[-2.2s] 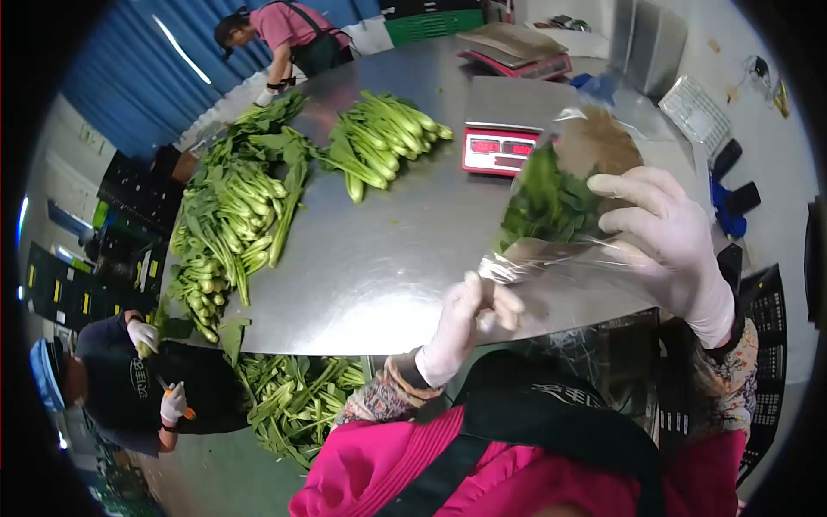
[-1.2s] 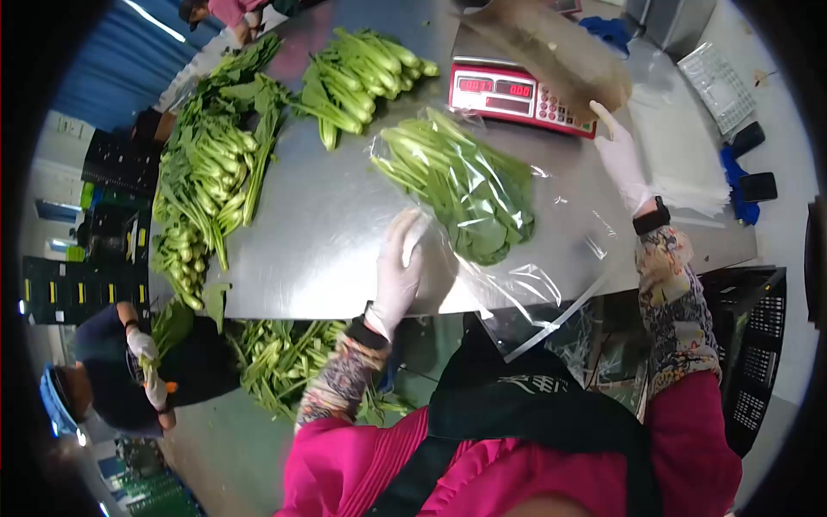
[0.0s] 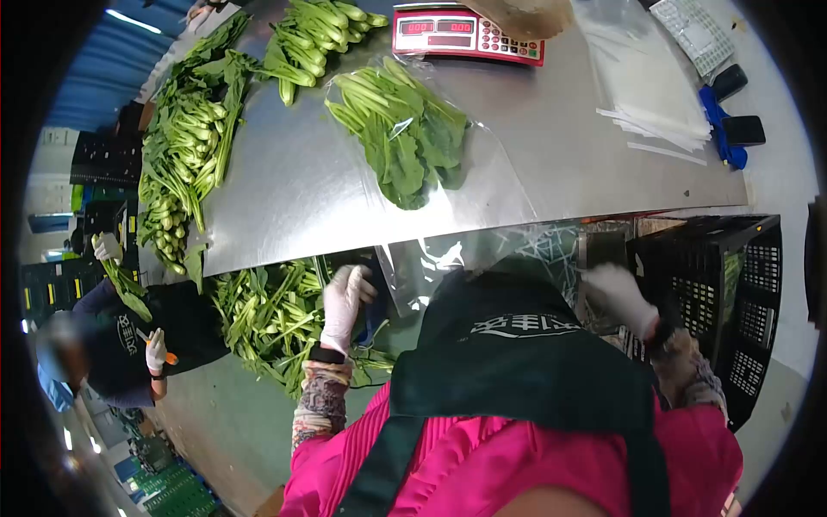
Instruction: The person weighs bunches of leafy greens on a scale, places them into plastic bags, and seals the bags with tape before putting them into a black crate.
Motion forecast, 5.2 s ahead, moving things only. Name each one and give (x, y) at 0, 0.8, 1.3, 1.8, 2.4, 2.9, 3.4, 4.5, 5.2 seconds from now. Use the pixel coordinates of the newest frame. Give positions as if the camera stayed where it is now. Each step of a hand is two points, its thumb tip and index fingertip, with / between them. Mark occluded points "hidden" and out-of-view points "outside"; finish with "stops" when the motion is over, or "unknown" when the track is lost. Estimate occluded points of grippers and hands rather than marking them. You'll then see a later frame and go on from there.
bunch of leafy greens: (398, 129) (417, 152) (416, 144) (428, 151) (786, 310) (735, 314) stops
clear plastic bag: (426, 168) (420, 156) (422, 146) (429, 158) (786, 309) (735, 314) stops
few loose green stalks: hidden hidden hidden (266, 192) (266, 192) (266, 192) (226, 202) hidden hidden
bunch of leafy greens: hidden hidden hidden hidden hidden hidden hidden (289, 58) (269, 46)
left hand: (365, 268)/(371, 273) (363, 225)/(379, 232) (385, 199)/(365, 166) (382, 192)/(368, 172) (769, 278)/(768, 273) (645, 168)/(642, 154) (286, 171)/(232, 164) (270, 72)/(277, 79) (316, 68)/(315, 68)
right hand: (600, 297)/(594, 285) (515, 178)/(511, 186) (505, 178)/(507, 188) (489, 94)/(473, 96) unknown

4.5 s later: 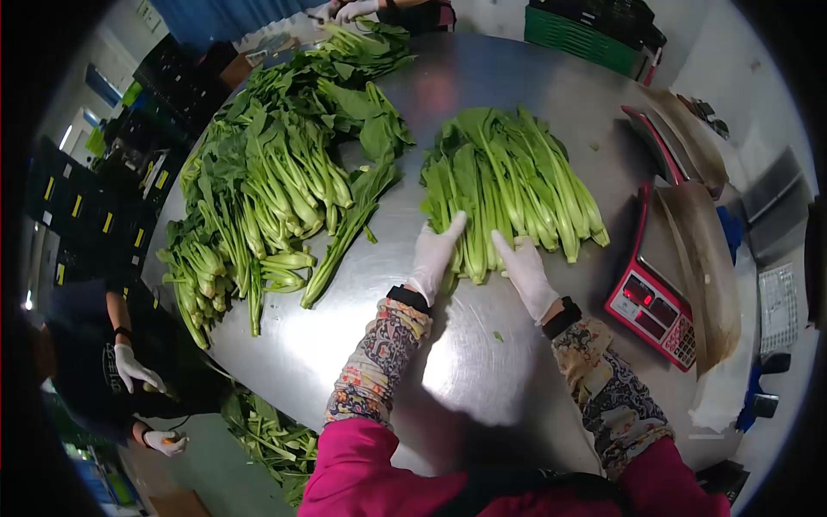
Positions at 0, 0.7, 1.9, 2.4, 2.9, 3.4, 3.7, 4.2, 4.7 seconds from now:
curved brown sheet: (704, 265) (704, 265) (704, 265) (606, 394) (611, 436) (664, 496) (670, 495) (690, 481) (713, 420)
bunch of leafy greens: (476, 194) (550, 275) (697, 269) (618, 404) (604, 448) (673, 482) (674, 482) (689, 464) (712, 401)
clear plastic bag: hidden hidden hidden hidden hidden hidden (743, 378) (746, 382) (753, 430)
left hand: (458, 215)/(451, 218) (596, 393)/(580, 362) (685, 307)/(666, 298) (621, 392)/(619, 375) (612, 448)/(625, 441) (703, 429)/(713, 411) (710, 412)/(717, 400) (724, 403)/(722, 399) (710, 484)/(717, 478)
right hand: (491, 238)/(507, 242) (627, 403)/(641, 335) (727, 262)/(714, 272) (619, 448)/(596, 446) (615, 471)/(618, 453) (652, 514)/(663, 506) (658, 513)/(668, 506) (678, 501)/(686, 491) (701, 446)/(702, 438)

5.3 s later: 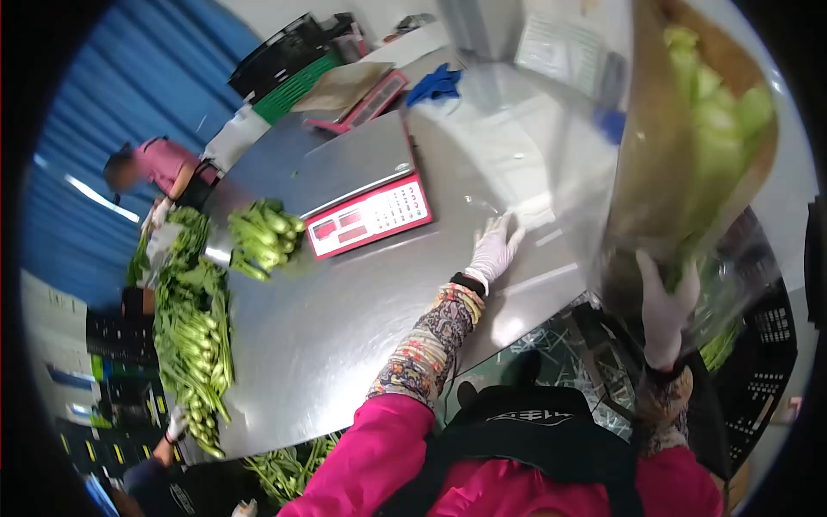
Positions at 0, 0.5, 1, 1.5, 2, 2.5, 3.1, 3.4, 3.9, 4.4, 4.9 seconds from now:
curved brown sheet: (678, 174) (404, 320) (335, 344) (268, 309) (232, 256) (369, 91) (364, 168) stops
bunch of leafy greens: (704, 142) (387, 307) (328, 323) (271, 277) (326, 319) (306, 319) (336, 343) (332, 355) (331, 359) (332, 351) (357, 367)
clear plastic bag: (665, 174) (384, 322) (321, 340) (278, 293) (289, 273) (328, 328) (368, 365) (361, 374) (368, 385) (361, 372) (362, 371)
left hand: (521, 233)/(508, 207) (354, 345)/(391, 314) (285, 368)/(302, 349) (279, 371)/(311, 348) (272, 353)/(243, 302) (293, 376)/(302, 354) (399, 416)/(418, 427) (394, 431)/(412, 440) (372, 455)/(390, 464) (372, 435)/(363, 418) (340, 429)/(362, 436)
right hand: (634, 258)/(650, 243) (410, 357)/(406, 332) (322, 415)/(278, 383) (228, 340)/(216, 308) (171, 259)/(173, 235) (388, 164)/(382, 142) (417, 398)/(411, 391) (417, 454)/(413, 447) (545, 420)/(545, 413) (444, 346)/(425, 341) (425, 353)/(436, 362)

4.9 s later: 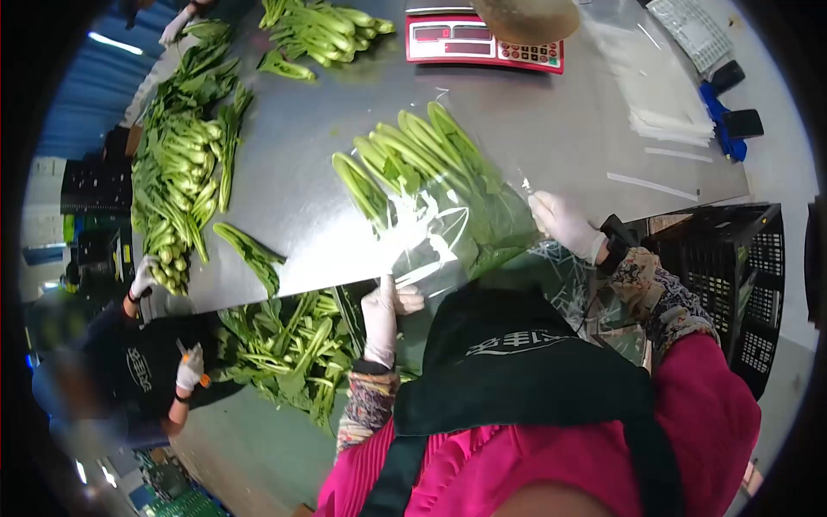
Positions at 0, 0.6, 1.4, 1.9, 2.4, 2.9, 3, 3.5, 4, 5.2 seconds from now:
curved brown sheet: (526, 18) (526, 18) (526, 18) (526, 18) (526, 18) (526, 18) (526, 18) (526, 18) (526, 18) (450, 163)
bunch of leafy greens: (439, 194) (432, 179) hidden (757, 316) stops
clear plastic bag: (442, 200) (434, 185) hidden (757, 316) stops
bunch of leafy greens: (326, 32) (326, 32) (326, 32) (326, 32) (326, 32) (300, 36) (282, 47) outside outside (474, 137)
left hand: (386, 276)/(409, 291) (413, 254)/(400, 224) (764, 293)/(770, 288) (596, 145)/(588, 131) (284, 78)/(288, 82) (307, 55)/(324, 49) (305, 73)/(317, 58) outside outside (439, 157)/(420, 102)
right hand: (531, 201)/(533, 216) (480, 195)/(496, 163) unknown

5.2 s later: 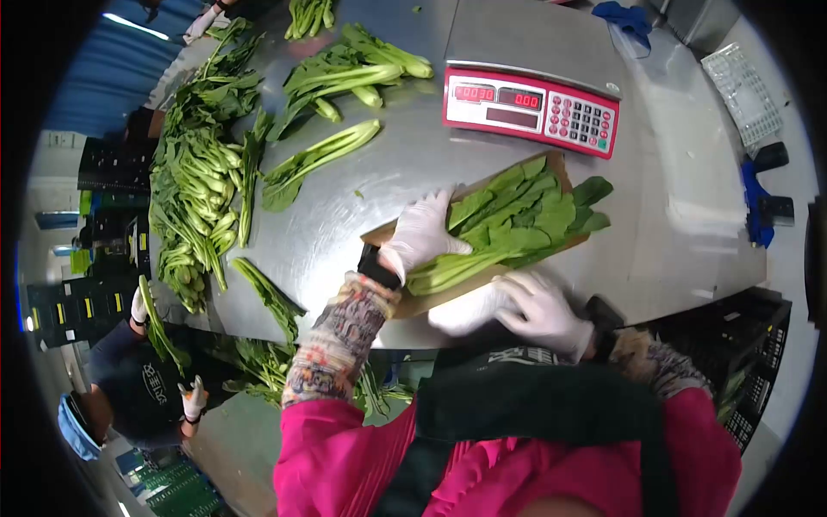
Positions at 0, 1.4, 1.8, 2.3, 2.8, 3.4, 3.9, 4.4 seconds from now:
curved brown sheet: (476, 239) (669, 348) (675, 327) (634, 302) (597, 292) (616, 349) hidden (641, 34)
bunch of leafy greens: (504, 226) (683, 353) (687, 329) (651, 308) (607, 300) (655, 386) (580, 248) (473, 216)
clear plastic bag: hidden (700, 193) (708, 297) (661, 284) (610, 300) (622, 429) (580, 221) (490, 255)
left hand: (465, 251)/(452, 183) (678, 254)/(678, 249) (695, 360)/(703, 356) (613, 272)/(598, 253) (599, 345)/(611, 320) (490, 405)/(598, 423) (546, 269)/(498, 152) (458, 309)/(492, 282)
right hand: (502, 306)/(492, 283) (657, 416)/(664, 413) (668, 388)/(674, 382) (637, 390)/(642, 383) (608, 382)/(617, 369) (687, 441)/(764, 438) unknown

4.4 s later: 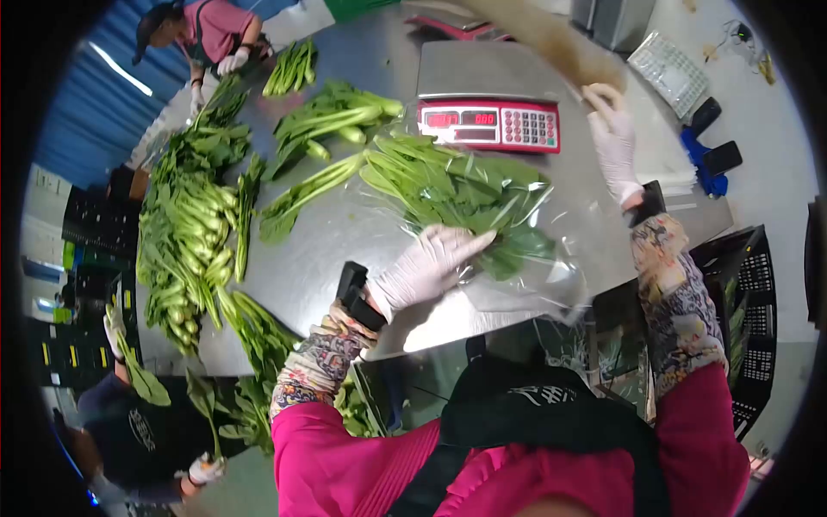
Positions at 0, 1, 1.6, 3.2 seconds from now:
curved brown sheet: (556, 39) (533, 115) stops
bunch of leafy greens: (459, 194) (475, 239) (471, 232) (462, 251)
clear plastic bag: (478, 220) (501, 272) (493, 264) (469, 255)
left hand: (460, 277)/(485, 240) (496, 348)/(504, 350) (493, 355)/(500, 360) (423, 306)/(403, 293)
right hand: (601, 120)/(594, 85) (521, 370)/(521, 366) (527, 370)/(523, 367) (543, 277)/(541, 280)

